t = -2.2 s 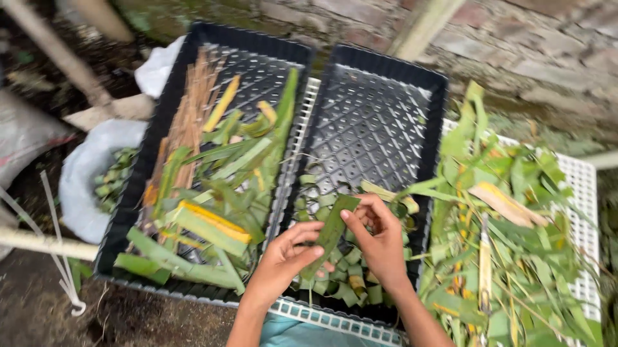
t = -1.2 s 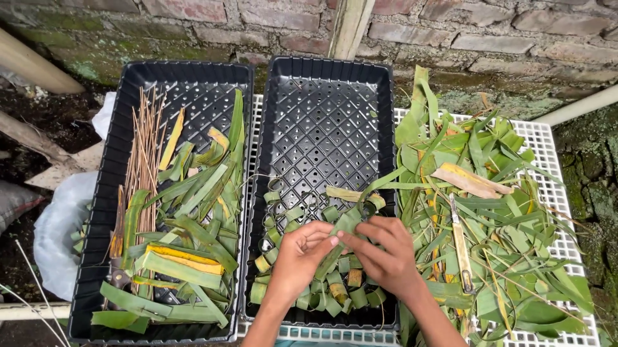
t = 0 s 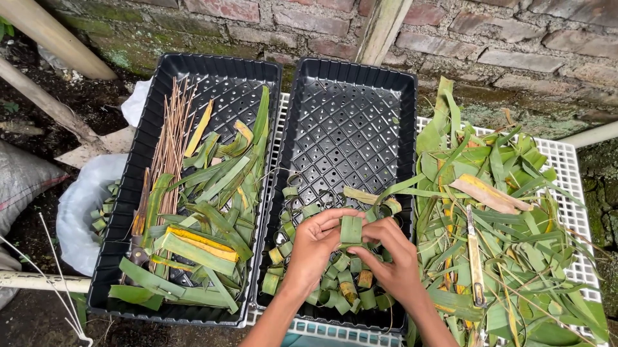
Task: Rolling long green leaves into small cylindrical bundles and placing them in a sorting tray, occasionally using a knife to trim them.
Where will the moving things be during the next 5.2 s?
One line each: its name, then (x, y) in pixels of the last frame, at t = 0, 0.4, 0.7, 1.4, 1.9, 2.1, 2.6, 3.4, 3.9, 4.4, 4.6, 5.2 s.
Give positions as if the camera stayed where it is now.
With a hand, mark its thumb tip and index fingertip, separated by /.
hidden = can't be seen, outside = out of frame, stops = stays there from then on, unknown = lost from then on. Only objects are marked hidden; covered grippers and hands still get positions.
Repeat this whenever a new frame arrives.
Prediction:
green leaf strip: (351, 229) (358, 223) (352, 227) (348, 229) (338, 229) (336, 232) (314, 230) (294, 239) (203, 238) (161, 247) (156, 247) (131, 235)
left hand: (349, 234)/(358, 214) (341, 235)/(348, 223) (351, 241)/(349, 231) (349, 241)/(347, 230) (342, 238)/(339, 227) (343, 239)/(340, 233) (314, 234)/(312, 230) (287, 250)/(289, 242) (202, 242)/(204, 236) (161, 250)/(163, 245) (156, 249)/(158, 243) (132, 242)/(139, 236)
right hand: (350, 250)/(358, 240) (367, 232)/(373, 238) (357, 235)/(360, 243) (363, 242)/(364, 244) (353, 241)/(351, 236) (359, 239)/(354, 233) (480, 223)/(483, 217) (305, 247)/(309, 252) (213, 199)/(207, 196) (167, 174)/(157, 171) (153, 167)/(141, 165) (239, 69)/(217, 61)

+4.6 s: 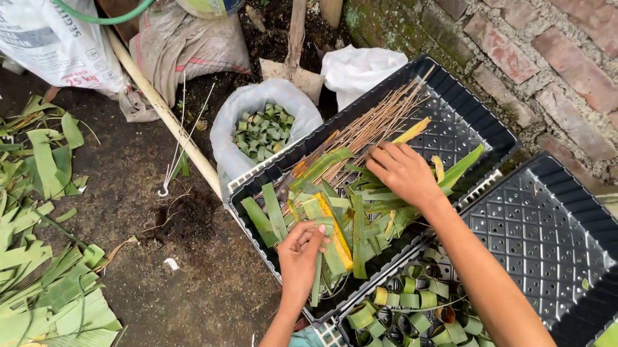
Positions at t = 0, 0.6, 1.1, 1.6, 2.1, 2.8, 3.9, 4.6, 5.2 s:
green leaf strip: (323, 227) (334, 217) (491, 257) outside outside outside outside outside outside
thin brown stick: hidden (532, 173) outside outside outside outside hidden hidden hidden
left hand: (323, 230)/(326, 225) (333, 224)/(337, 221) (487, 272)/(493, 255) outside outside outside outside outside outside
right hand: (377, 165)/(372, 157) (609, 193)/(598, 170) outside outside outside outside outside outside outside

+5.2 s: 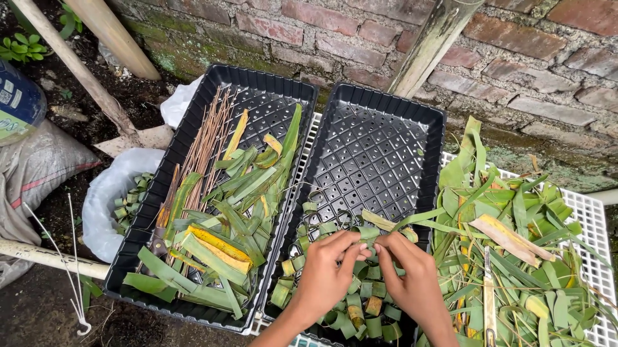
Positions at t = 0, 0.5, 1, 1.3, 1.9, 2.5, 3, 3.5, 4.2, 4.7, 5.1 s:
green leaf strip: (367, 236) (360, 242) (371, 245) (366, 244) (363, 246) (355, 202) hidden hidden hidden hidden hidden
thin brown stick: hidden hidden (395, 239) hidden hidden hidden hidden (247, 251) (239, 244) (279, 252) (317, 259)
yellow-brown leaf strip: hidden hidden hidden hidden hidden hidden hidden hidden (216, 248) (273, 241) (340, 277)
pale green leaf strip: (213, 259) (213, 259) (213, 259) (213, 259) (213, 259) (213, 259) (213, 259) (203, 264) stops
left hand: (361, 248)/(368, 242) (357, 243)/(363, 241) (365, 254)/(370, 251) (361, 248)/(369, 250) (356, 244)/(365, 244) (347, 207)/(352, 198) (268, 238)/(272, 214) (188, 271)/(182, 253) (178, 262)/(169, 258) (236, 225)/(278, 246) (333, 292)/(341, 282)
right hand: (380, 252)/(375, 249) (377, 254)/(375, 252) (401, 245)/(401, 247) (375, 260)/(371, 229) (366, 256)/(359, 240) (397, 219)/(386, 212) (346, 229)/(341, 232) (245, 260)/(243, 253) (231, 254)/(238, 256) (305, 252)/(292, 246) (372, 267)/(363, 257)

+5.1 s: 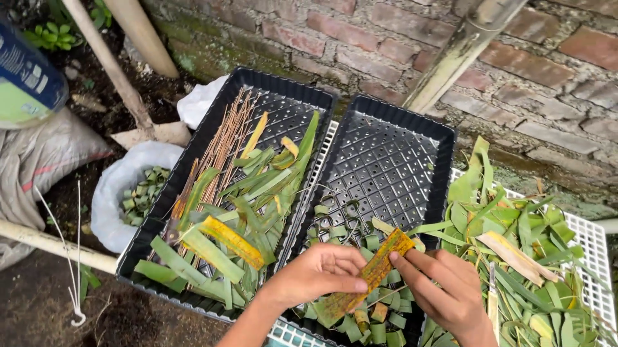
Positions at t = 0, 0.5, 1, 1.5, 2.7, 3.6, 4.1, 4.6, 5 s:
thin brown stick: (344, 256) (407, 270) (398, 275) (387, 280) hidden hidden (386, 250) hidden hidden
yellow-brown leaf strip: (369, 275) (383, 262) (369, 239) (371, 241) (409, 248) (359, 216) (374, 230) (379, 236) (378, 241)
left hand: (360, 289)/(369, 280) (381, 262)/(384, 262) (360, 248)/(367, 237) (357, 238)/(373, 230) (396, 262)/(402, 255) (357, 230)/(358, 219) (374, 244)/(372, 236) (383, 254)/(380, 243) (380, 257)/(379, 248)
right hand: (402, 267)/(395, 257) (403, 258)/(401, 247) (375, 265)/(374, 242) (386, 247)/(381, 230) (410, 265)/(408, 261) (417, 260)/(415, 255) (394, 260)/(390, 253) (393, 260)/(394, 254) (389, 267)/(390, 263)

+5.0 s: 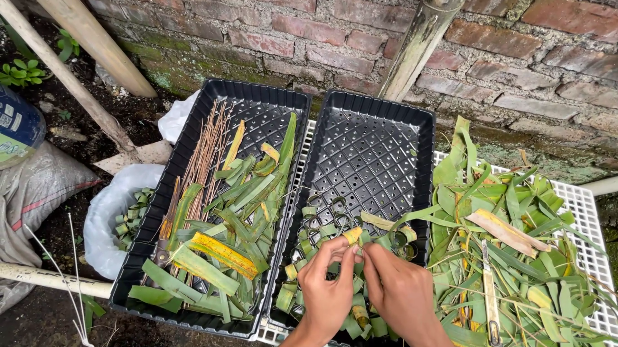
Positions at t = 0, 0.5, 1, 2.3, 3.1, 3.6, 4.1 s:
thin brown stick: hidden hidden (366, 261) hidden hidden hidden (385, 262)
yellow-brown leaf strip: (352, 236) (357, 247) (353, 254) (354, 263) (356, 258) (375, 243) (367, 231)
left hand: (356, 252)/(353, 243) (347, 252)/(353, 247) (343, 254)/(351, 250) (346, 259)/(355, 261) (349, 268)/(355, 256) (372, 259)/(379, 251) (363, 239)/(366, 234)
right hand: (367, 261)/(367, 256) (375, 264)/(371, 259) (375, 269)/(368, 267) (371, 280)/(365, 279) (366, 272)/(364, 273) (383, 261)/(385, 260) (381, 268)/(383, 266)

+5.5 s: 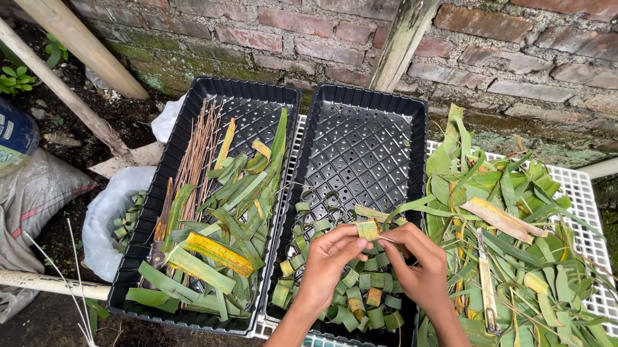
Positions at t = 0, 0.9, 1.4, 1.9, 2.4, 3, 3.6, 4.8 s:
thin brown stick: (388, 240) (395, 220) (400, 223) (404, 245) stops
yellow-brown leaf strip: (367, 230) (361, 216) (356, 215) hidden hidden hidden hidden hidden
bright yellow leaf strip with green edge: (219, 254) (219, 254) (219, 254) (219, 254) (219, 254) (221, 249) (260, 219) (363, 250)
pale green leaf strip: (201, 270) (201, 270) (201, 270) (201, 270) (170, 257) (188, 268) stops
left hand: (364, 244)/(370, 233) (357, 226)/(358, 223) (350, 222)/(353, 214) (281, 231)/(286, 224) (191, 277)/(184, 261) (205, 253)/(208, 259) (237, 236)/(235, 235) (362, 251)/(368, 242)
right hand: (382, 245)/(379, 239) (403, 229)/(397, 218) (404, 230)/(404, 223) (331, 239)/(329, 221) (215, 268)/(208, 251) (214, 265)/(213, 257) (243, 213)/(242, 207) (377, 242)/(368, 231)

